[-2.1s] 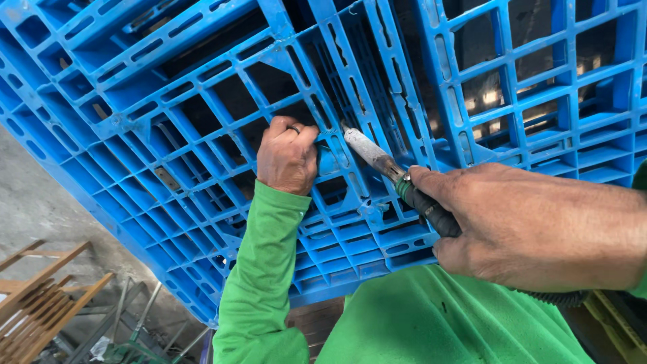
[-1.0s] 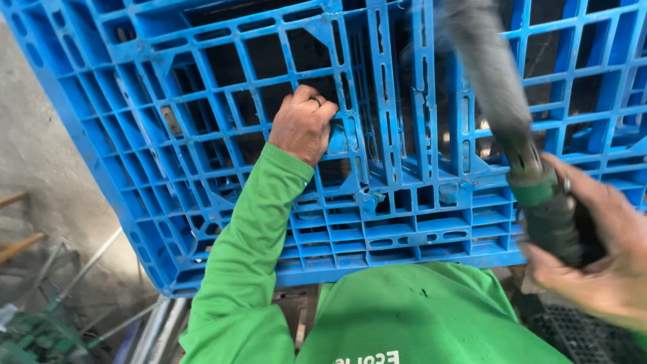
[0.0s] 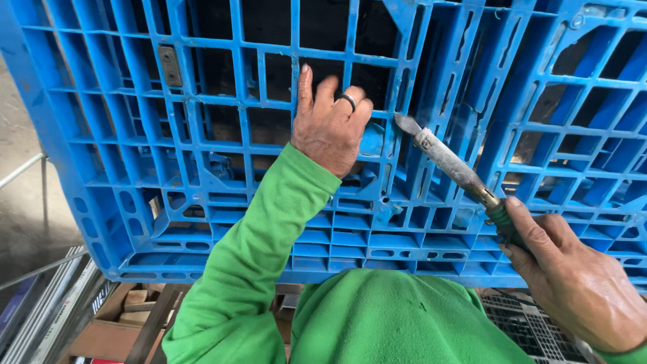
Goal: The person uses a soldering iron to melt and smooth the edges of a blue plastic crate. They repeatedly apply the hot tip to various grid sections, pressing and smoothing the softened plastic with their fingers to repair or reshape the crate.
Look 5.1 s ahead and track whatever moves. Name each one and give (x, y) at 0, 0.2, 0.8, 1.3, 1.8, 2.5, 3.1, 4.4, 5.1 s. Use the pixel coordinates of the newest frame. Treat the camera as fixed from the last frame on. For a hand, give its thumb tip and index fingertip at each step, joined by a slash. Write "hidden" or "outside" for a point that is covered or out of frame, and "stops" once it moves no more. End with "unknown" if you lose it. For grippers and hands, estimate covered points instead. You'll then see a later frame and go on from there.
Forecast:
soldering iron with green and black handle: (482, 194) (489, 188) (486, 181) (481, 187) (476, 186) (475, 179) (492, 194) (458, 194) (472, 193)
small blue plastic piece: (372, 140) (372, 140) (372, 140) (375, 136) (378, 141) hidden hidden hidden (368, 177)
left hand: (355, 108)/(365, 101) (355, 106)/(363, 99) (364, 105)/(359, 106) (364, 145)/(367, 127) (370, 139)/(367, 134) (370, 136)/(368, 123) (369, 150)/(372, 147) (389, 169)/(363, 167) (392, 177)/(390, 201)
right hand: (506, 258)/(511, 198) (514, 253)/(518, 194) (516, 249)/(518, 192) (510, 255)/(512, 195) (504, 250)/(506, 187) (505, 244)/(507, 182) (507, 257)/(523, 202) (456, 239)/(475, 200) (461, 238)/(486, 205)

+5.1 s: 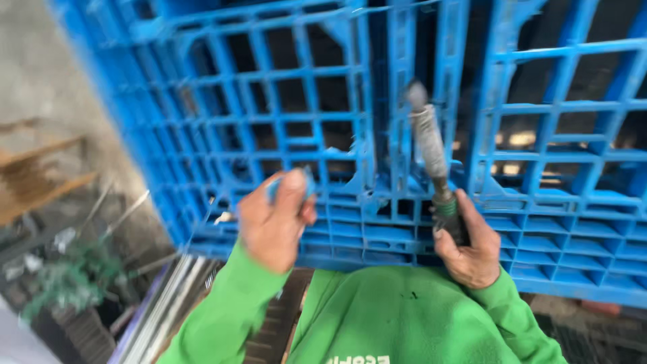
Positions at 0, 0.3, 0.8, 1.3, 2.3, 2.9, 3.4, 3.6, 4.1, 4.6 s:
soldering iron with green and black handle: (441, 188) (400, 187) (317, 229) (465, 174) (440, 199) (437, 177) (458, 182) (432, 184) (466, 180) (446, 176)
small blue plastic piece: (288, 187) (428, 282) outside hidden hidden hidden hidden hidden hidden hidden
left hand: (298, 184)/(312, 205) (431, 281)/(431, 260) outside (503, 300)/(522, 272) (330, 137)/(321, 120) (333, 127)/(334, 126) (337, 129)/(337, 128) (316, 136)/(315, 123) (331, 141)/(308, 113) (325, 140)/(301, 112)
right hand: (437, 236)/(457, 198) (412, 240)/(421, 197) (366, 249)/(357, 215) (459, 226)/(477, 186) (460, 267)/(459, 208) (469, 238)/(461, 184) (494, 239)/(480, 189) (468, 242)/(454, 192) (506, 230)/(486, 191) (489, 234)/(470, 180)

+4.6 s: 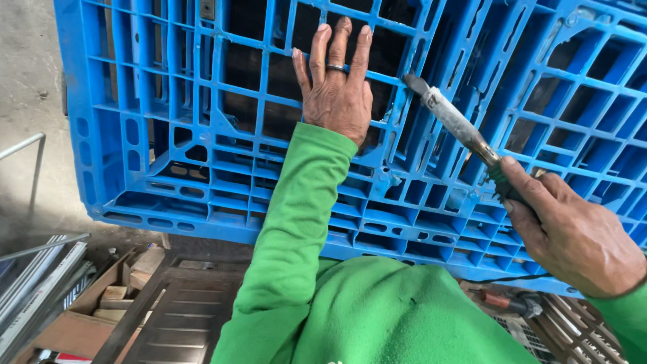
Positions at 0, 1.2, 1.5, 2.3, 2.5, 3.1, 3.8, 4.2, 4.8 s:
soldering iron with green and black handle: (485, 154) (522, 206) (513, 215) (535, 170) (525, 149) (513, 122) (534, 121) (539, 122) (554, 98)
left hand: (365, 81)/(368, 31) (378, 58)/(373, 25) (375, 51)/(374, 16) (368, 60)/(368, 20) (368, 54)/(365, 14) (374, 58)/(370, 21) (385, 60)/(378, 21) (389, 63)/(378, 20) (391, 62)/(380, 20)
right hand: (509, 216)/(509, 163) (513, 220)/(536, 184) (524, 225)/(542, 203) (548, 184)/(559, 184) (534, 166)/(538, 180) (551, 142)/(560, 148) (562, 154)/(568, 149) (581, 144)/(603, 146) (584, 112)/(597, 116)

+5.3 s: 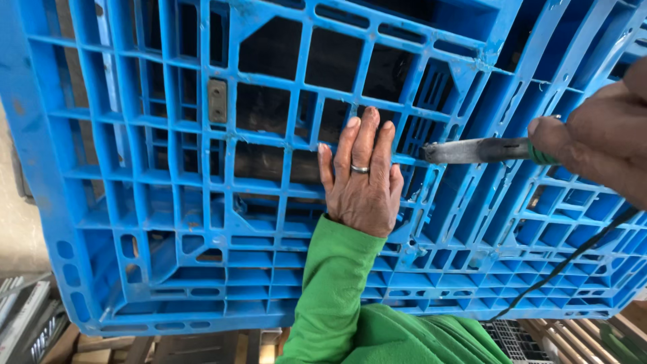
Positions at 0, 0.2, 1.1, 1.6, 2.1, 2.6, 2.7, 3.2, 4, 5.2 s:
soldering iron with green and black handle: (511, 150) (507, 127) (496, 105) (498, 104) (496, 103) (506, 101) (501, 108) (489, 114) (502, 216) (438, 318)
left hand: (397, 166)/(387, 125) (398, 167)/(388, 124) (405, 164)/(409, 143) (401, 159)/(409, 154) (402, 155)/(410, 150) (404, 157)/(415, 136) (404, 154)/(414, 136) (401, 150)/(406, 146) (393, 175)/(406, 154) (360, 240)/(368, 221)
right hand: (554, 160)/(531, 140) (560, 127)/(530, 111) (548, 81)/(514, 71) (551, 89)/(511, 71) (550, 93)/(515, 76) (554, 91)/(531, 67) (546, 103)/(527, 77) (542, 91)/(524, 67) (532, 260)/(528, 214) outside/(446, 324)

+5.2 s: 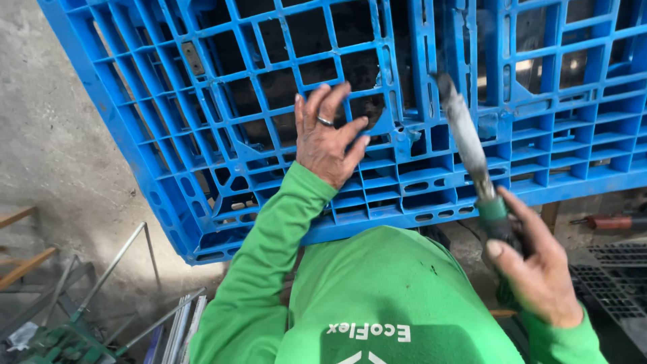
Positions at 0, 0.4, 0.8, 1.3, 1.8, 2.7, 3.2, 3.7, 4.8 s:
soldering iron with green and black handle: (483, 187) (423, 226) (417, 226) (411, 220) (414, 222) (413, 227) (422, 228) (429, 225) (453, 192)
left hand: (367, 145)/(364, 124) (370, 157)/(364, 122) (369, 156)/(365, 121) (380, 160)/(361, 126) (381, 159)/(364, 125) (381, 159)/(362, 125) (382, 160)/(363, 127) (381, 160)/(362, 129) (369, 146)/(358, 113)
right hand: (486, 244)/(500, 192) (423, 276)/(442, 242) (411, 274)/(432, 241) (403, 269)/(426, 238) (406, 265)/(432, 228) (407, 270)/(431, 235) (418, 274)/(441, 233) (430, 273)/(450, 227) (471, 232)/(473, 184)

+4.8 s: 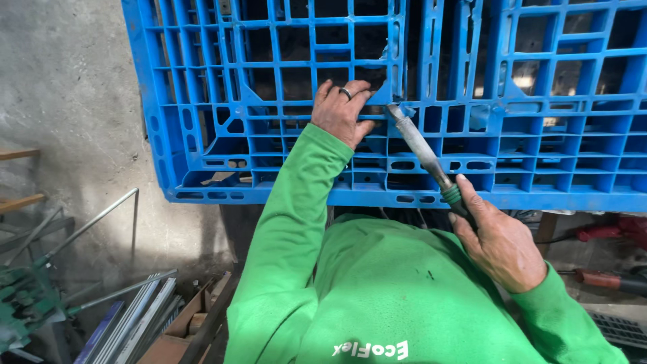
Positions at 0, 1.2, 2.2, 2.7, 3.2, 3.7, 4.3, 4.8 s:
soldering iron with green and black handle: (442, 179) (404, 206) (423, 174) (420, 177) (417, 173) (434, 196) (384, 185) (381, 176)
left hand: (373, 128)/(368, 93) (358, 107)/(369, 89) (353, 105)/(365, 92) stops
right hand: (452, 221)/(462, 174) (404, 264)/(417, 220) (431, 238)/(438, 189) (426, 236)/(437, 190) (421, 231)/(437, 185) (428, 251)/(450, 218) (377, 224)/(364, 208) (372, 215)/(361, 202)

